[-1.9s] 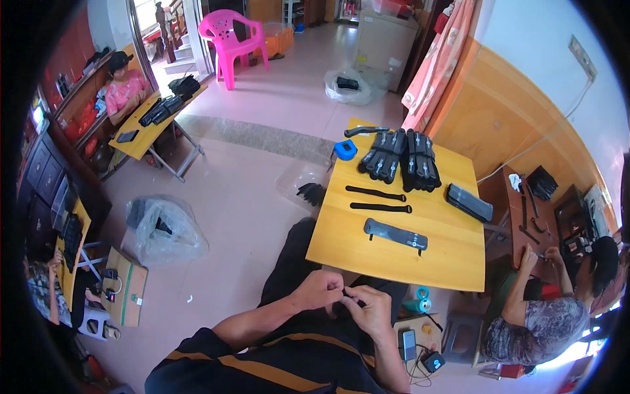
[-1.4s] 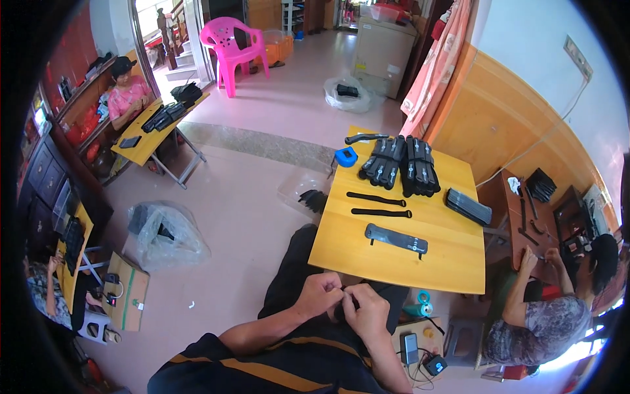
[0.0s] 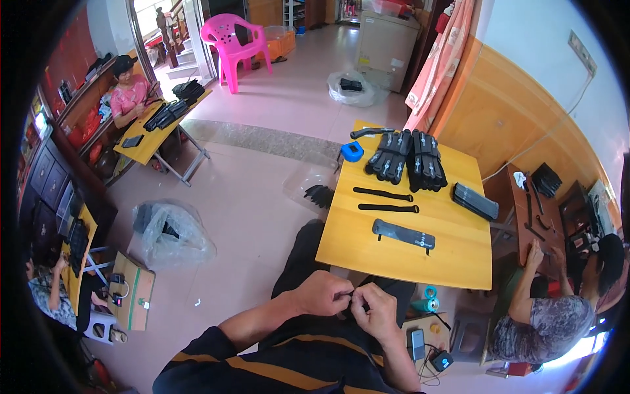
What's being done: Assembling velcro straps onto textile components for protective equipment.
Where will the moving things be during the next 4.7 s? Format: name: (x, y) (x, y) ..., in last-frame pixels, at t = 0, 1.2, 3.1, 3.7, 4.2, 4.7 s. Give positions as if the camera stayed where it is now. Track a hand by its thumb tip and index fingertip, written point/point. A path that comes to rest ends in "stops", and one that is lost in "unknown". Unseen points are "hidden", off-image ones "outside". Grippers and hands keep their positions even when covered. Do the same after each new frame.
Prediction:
grey and black velcro strap with logo: hidden hidden (216, 219) (293, 238) (376, 297) (459, 245)
grey and black velcro strap with logo: hidden hidden (405, 276) (390, 256) (398, 257) (398, 257)
grey and black velcro strap with logo: hidden hidden (405, 275) (390, 256) (398, 257) (398, 257)
left hand: (348, 300)/(343, 298) (348, 298)/(341, 300) (207, 222)/(204, 226) (268, 234)/(272, 231) (363, 288)/(367, 290) (369, 273)/(378, 260)
right hand: (355, 298)/(359, 297) (354, 296)/(357, 303) (449, 277)/(440, 286) (431, 272)/(431, 277) (380, 298)/(379, 294) (475, 234)/(470, 237)

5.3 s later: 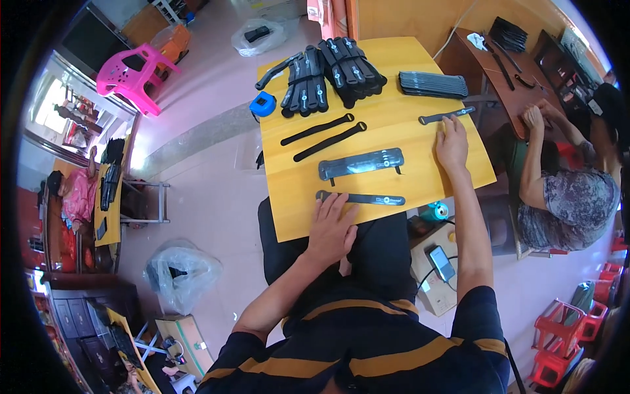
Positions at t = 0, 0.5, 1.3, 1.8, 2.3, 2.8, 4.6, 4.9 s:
grey and black velcro strap with logo: (361, 198) (379, 235) (345, 269) (339, 285) (319, 285) (311, 288) hidden hidden
grey and black velcro strap with logo: (361, 198) (379, 235) (345, 269) (339, 285) (319, 285) (311, 288) hidden hidden
left hand: (351, 228)/(355, 207) (361, 228)/(362, 219) (341, 268)/(342, 259) (338, 274)/(341, 275) (324, 278)/(324, 276) (319, 277)/(322, 278) (320, 275)/(315, 273) (320, 277)/(316, 273)
right hand: (442, 131)/(447, 116) (432, 140)/(434, 126) (354, 243)/(352, 247) (345, 264)/(354, 271) (325, 267)/(338, 276) (317, 275)/(323, 275) (324, 267)/(324, 267) (325, 268)/(325, 269)

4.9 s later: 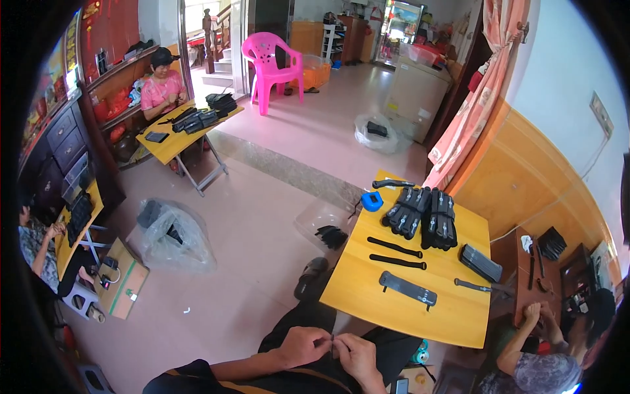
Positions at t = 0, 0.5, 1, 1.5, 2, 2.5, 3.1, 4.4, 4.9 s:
right hand: (338, 341)/(337, 341) (330, 347)/(331, 347) (326, 348)/(328, 350) (324, 345)/(328, 344) (327, 348)/(329, 345) (323, 345)/(330, 346) (330, 344)/(333, 344) (334, 331)/(339, 333) (331, 334)/(332, 332)

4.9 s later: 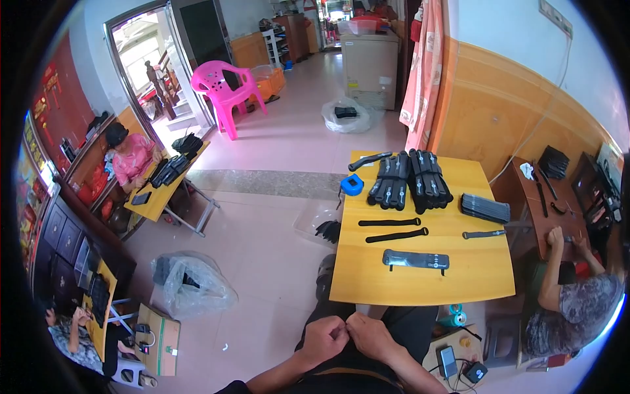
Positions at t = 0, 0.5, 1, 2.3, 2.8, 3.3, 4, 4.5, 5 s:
grey and black velcro strap with logo: hidden hidden hidden hidden (518, 282) (489, 274) (486, 251) stops
grey and black velcro strap with logo: hidden hidden hidden hidden (255, 293) (284, 305) (295, 299) (315, 302) (369, 318)
left hand: (346, 329)/(341, 330) (347, 332)/(340, 334) (345, 326)/(340, 329) (351, 322)/(349, 328) (221, 282)/(229, 294) (245, 284)/(250, 292) (266, 279)/(268, 292) (306, 293)/(306, 301) (351, 314)/(347, 315)
right hand: (351, 329)/(352, 326) (348, 330)/(351, 329) (347, 326)/(353, 325) (372, 312)/(370, 321) (536, 282)/(531, 286) (466, 266)/(472, 264) (475, 267)/(490, 255) (442, 286)/(448, 270) (370, 312)/(371, 308)

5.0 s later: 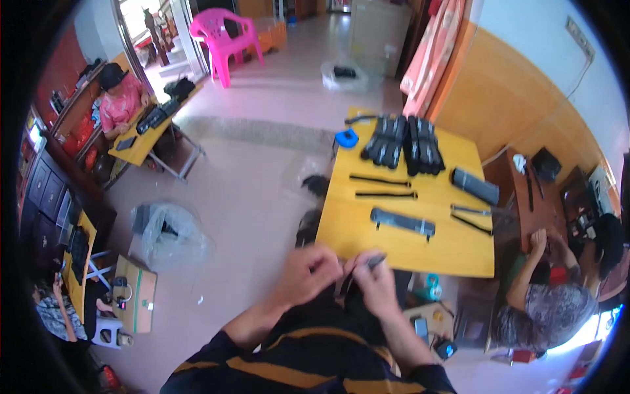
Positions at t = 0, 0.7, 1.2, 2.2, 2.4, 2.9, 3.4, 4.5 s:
grey and black velcro strap with logo: (356, 271) (384, 249) (398, 251) (400, 232) stops
left hand: (339, 264)/(333, 265) (342, 262)/(346, 263) (357, 247)/(361, 242) (365, 224)/(365, 220) stops
right hand: (357, 265)/(358, 261) (417, 245)/(411, 228) (430, 250)/(431, 244) (433, 240)/(434, 237) stops

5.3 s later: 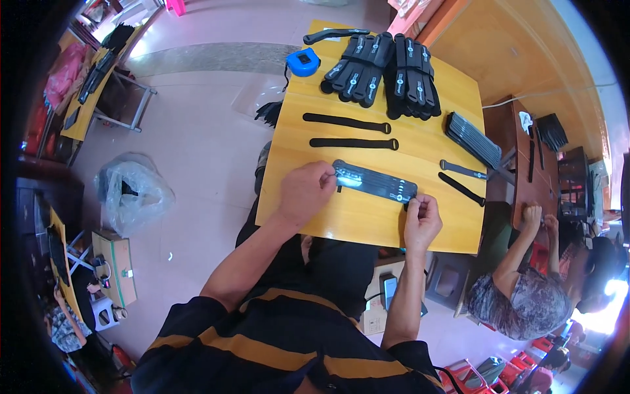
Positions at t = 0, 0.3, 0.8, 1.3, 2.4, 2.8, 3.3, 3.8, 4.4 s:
left hand: (331, 179)/(329, 172) (332, 179)/(330, 174) (332, 179)/(329, 177) (331, 181)/(328, 177) (338, 211)/(345, 182) (340, 222)/(342, 176) (334, 216)/(341, 175) (336, 215)/(341, 173) (331, 156)/(332, 128)

